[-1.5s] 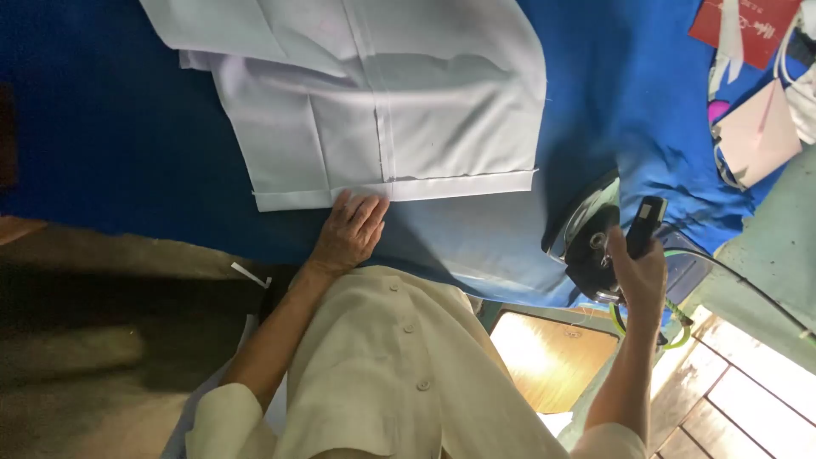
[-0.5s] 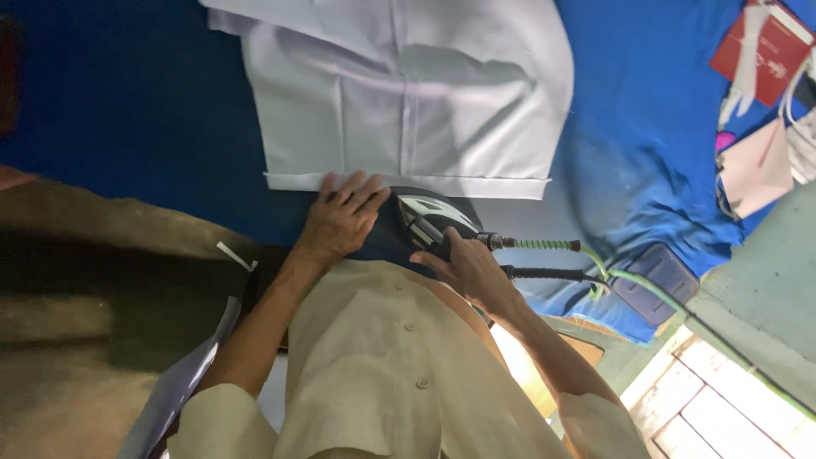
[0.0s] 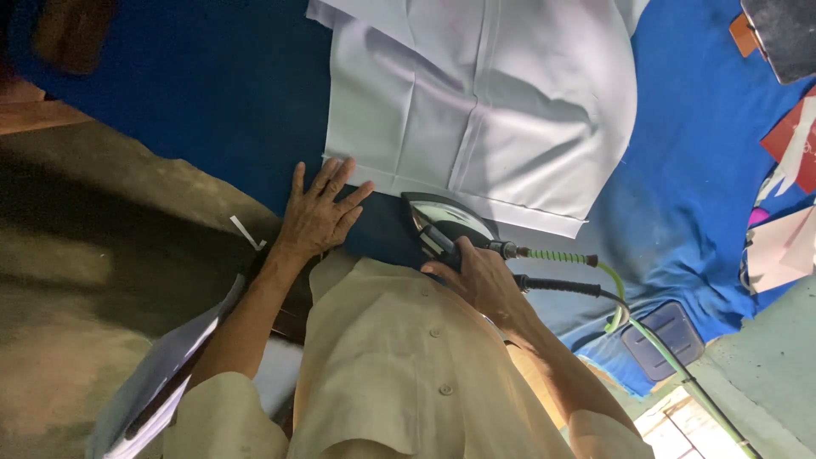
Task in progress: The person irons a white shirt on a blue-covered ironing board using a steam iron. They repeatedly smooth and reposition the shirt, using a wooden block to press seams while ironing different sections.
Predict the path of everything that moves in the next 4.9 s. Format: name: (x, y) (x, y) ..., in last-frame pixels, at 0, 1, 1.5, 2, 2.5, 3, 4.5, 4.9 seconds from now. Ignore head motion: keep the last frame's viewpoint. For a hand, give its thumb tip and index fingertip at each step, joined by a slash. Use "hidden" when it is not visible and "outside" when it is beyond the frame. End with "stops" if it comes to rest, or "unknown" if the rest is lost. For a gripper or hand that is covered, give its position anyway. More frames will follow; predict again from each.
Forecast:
white shirt: (478, 102) (478, 102) (475, 88) (473, 76) (475, 75) (478, 100) stops
steam iron: (453, 229) (426, 220) (409, 208) (400, 200) (369, 187) (402, 206) (411, 231) (457, 244)
left hand: (363, 206)/(377, 184) (322, 196)/(329, 175) (331, 177)/(323, 167) (318, 156)/(309, 165) (308, 154)/(301, 166) (313, 197)/(323, 176) (330, 191)/(347, 169) (318, 192)/(338, 176)
right hand: (426, 266)/(455, 261) (396, 260)/(431, 261) (376, 247)/(415, 250) (370, 237)/(408, 242) (330, 225)/(375, 227) (373, 241)/(410, 253) (365, 266)/(402, 263) (432, 283)/(453, 288)

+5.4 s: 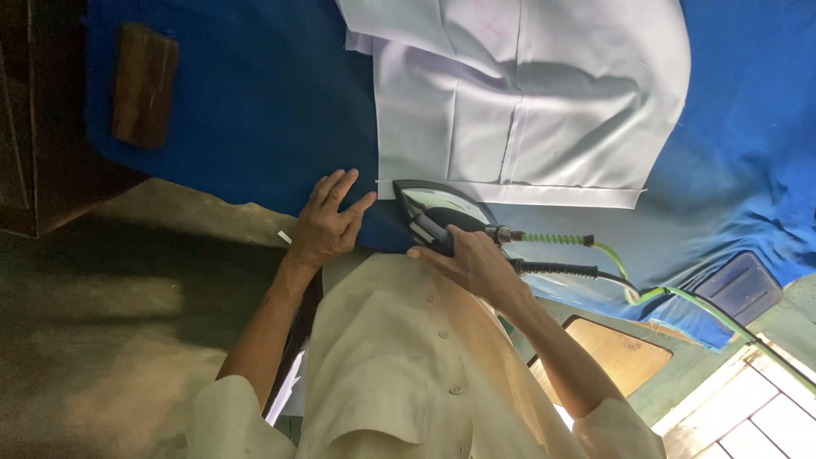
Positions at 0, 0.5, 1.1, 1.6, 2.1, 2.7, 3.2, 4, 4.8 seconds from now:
white shirt: (516, 92) (516, 92) (516, 92) (516, 92) (516, 92) (516, 92) (516, 92) (516, 92) (489, 85)
steam iron: (444, 219) (404, 216) (572, 275) (562, 267) (535, 228) (511, 221) (640, 268) (714, 313) (714, 303)
wooden block: (143, 87) (145, 62) (389, 208) (382, 208) (382, 208) (391, 209) (452, 203) (250, 130) (253, 157)
left hand: (360, 208)/(378, 194) (175, 52)/(143, 41) (441, 218)/(444, 184) (494, 185)/(485, 186) (503, 171)/(488, 183) (426, 217)/(428, 187) (485, 211)/(496, 187) (279, 134)/(235, 105) (363, 225)/(374, 210)
right hand: (422, 256)/(453, 257) (360, 263)/(401, 258) (548, 297)/(569, 308) (550, 303)/(571, 301) (514, 269)/(544, 261) (490, 261)/(521, 261) (627, 266)/(642, 295) (784, 299)/(744, 315) (644, 138)/(653, 133)

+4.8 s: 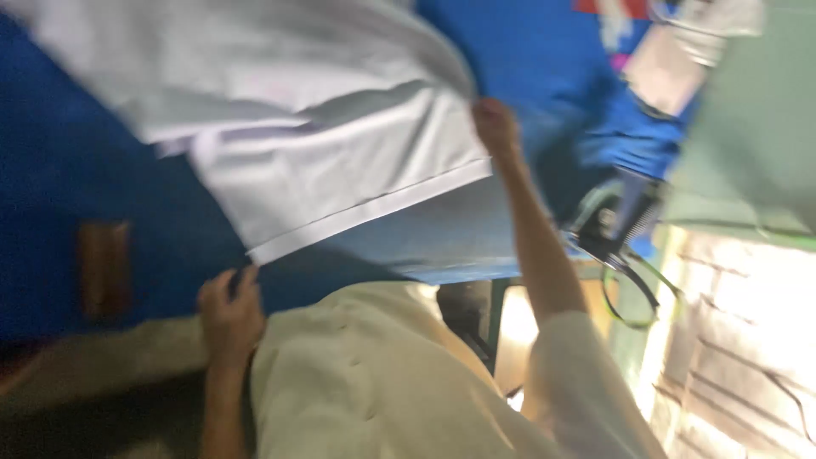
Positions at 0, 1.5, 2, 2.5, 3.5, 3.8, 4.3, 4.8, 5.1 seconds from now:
white shirt: (312, 121) (266, 81) (187, 128) (180, 144) (191, 143) (210, 192) (187, 180) (160, 147) (101, 131)
wooden block: (105, 268) (117, 252) (106, 272) stops
dark pressing cushion: hidden outside outside outside (393, 196) stops
left hand: (253, 285)/(255, 266) (102, 249)/(81, 245) (327, 178)/(334, 151) (172, 0)/(179, 29) outside (182, 27)/(121, 119) (212, 62)/(218, 55) outside unknown
right hand: (476, 107)/(482, 100) (307, 254)/(317, 249) (384, 41)/(383, 43) outside (248, 184)/(258, 96) (159, 121)/(154, 127) (228, 95)/(230, 111) (226, 126)/(230, 75) (243, 87)/(230, 42)

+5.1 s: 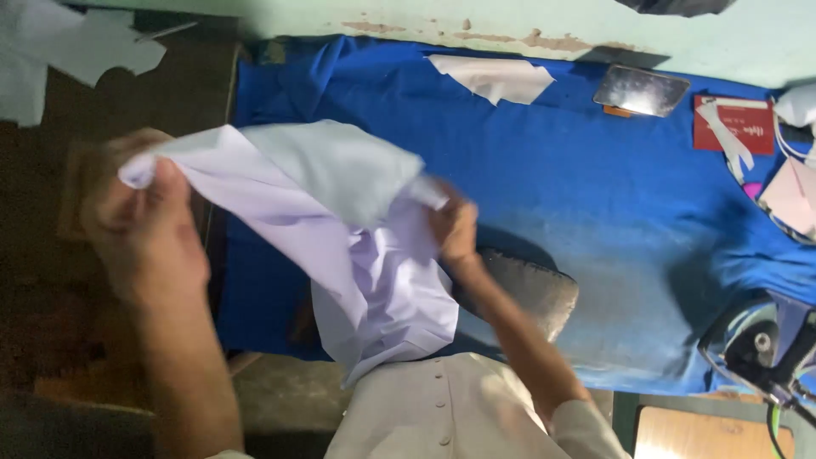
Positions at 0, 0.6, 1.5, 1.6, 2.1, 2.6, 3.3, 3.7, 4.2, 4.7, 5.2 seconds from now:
white shirt: (344, 229) (410, 262) (432, 276) (435, 276) (439, 278) (439, 279) (436, 277) (431, 272) (418, 272) (432, 278) (432, 278)
steam iron: (762, 347) (762, 347) (762, 347) (762, 347) (762, 347) (775, 351) (604, 334) (577, 314) (530, 277) (531, 284) (539, 295)
left hand: (184, 175)/(183, 161) (354, 384)/(364, 380) (500, 301)/(491, 284) (503, 294)/(492, 273) (551, 331)/(550, 307) (551, 334)/(563, 318) (538, 328)/(546, 302) (506, 297)/(513, 282) (466, 263)/(472, 253) (450, 305)/(450, 290) (454, 362)/(454, 351)
right hand: (428, 208)/(426, 182) (555, 223)/(530, 223) (531, 331)/(538, 298) (537, 333)/(543, 299) (713, 300)/(709, 290) outside/(802, 331) (609, 368)/(614, 344) (570, 341)/(582, 325) (512, 293)/(533, 284) (516, 283)/(531, 272) (522, 291)/(538, 284)

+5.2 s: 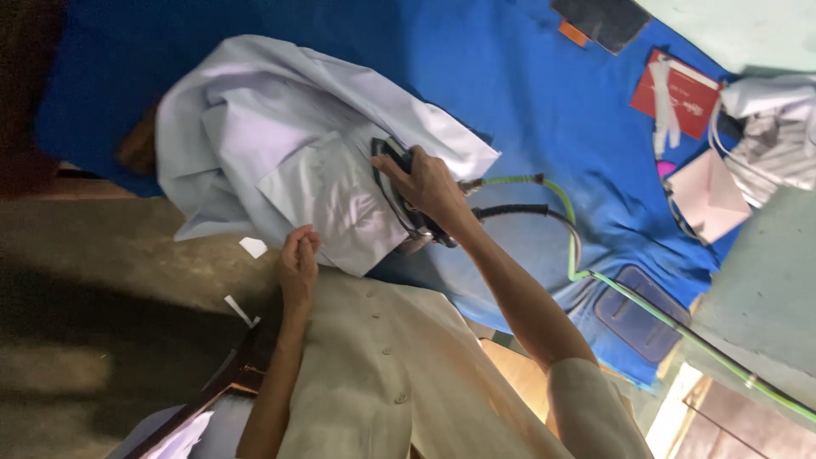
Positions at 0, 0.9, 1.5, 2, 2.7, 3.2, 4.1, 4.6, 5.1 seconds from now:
white shirt: (312, 150) (312, 150) (315, 148) (339, 151) (326, 147) stops
steam iron: (408, 187) (390, 162) (389, 167) (394, 162) (415, 183) (382, 140) (457, 234) (511, 260) (618, 323)
wooden block: (139, 143) (139, 143) (139, 143) (139, 143) (155, 108) (146, 61) (359, 151) (399, 203) (399, 205)
left hand: (304, 238)/(311, 230) (161, 184)/(157, 169) (192, 127)/(153, 113) (262, 156)/(259, 156) (180, 116)/(136, 86) (169, 66)/(131, 39) (385, 182)/(400, 155) (410, 232)/(437, 215) (408, 236)/(440, 214)
right hand: (375, 159)/(408, 172) (372, 155)/(404, 170) (373, 154)/(407, 173) (376, 153)/(407, 170) (391, 202)/(421, 212) (361, 134)/(380, 142) (429, 259)/(448, 257) (502, 269)/(511, 272) (668, 303)/(641, 325)

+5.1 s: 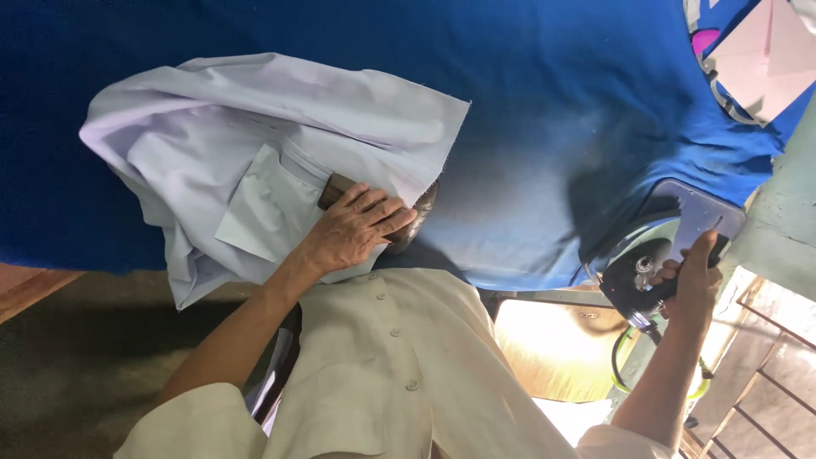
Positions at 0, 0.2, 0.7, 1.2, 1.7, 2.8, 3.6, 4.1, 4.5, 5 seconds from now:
white shirt: (268, 163) (268, 163) (268, 163) (281, 162) (318, 172) (285, 179) (236, 195) (274, 192) (276, 188) (280, 172)
steam iron: (650, 265) (643, 265) (638, 264) (638, 264) (638, 264) (427, 239) (264, 169) (296, 184) (375, 231) (328, 203)
wooden block: (367, 208) (367, 208) (47, 173) (50, 202) stops
left hand: (389, 239)/(413, 213) (390, 240)/(412, 214) (76, 171)/(17, 151) (302, 269)/(315, 278) (357, 282)/(360, 294) (350, 219)/(353, 195) (345, 236)/(342, 224) (421, 263)/(409, 225) (303, 207)/(298, 208) (303, 155)/(311, 165)
right hand: (713, 230)/(680, 255) (717, 227)/(682, 251) (534, 201)/(535, 185) (430, 150)/(439, 160) (484, 186)/(503, 179) (419, 270)/(443, 232) (222, 160)/(284, 146) (239, 165)/(290, 150) (347, 242)/(390, 212) (304, 212)/(350, 192)

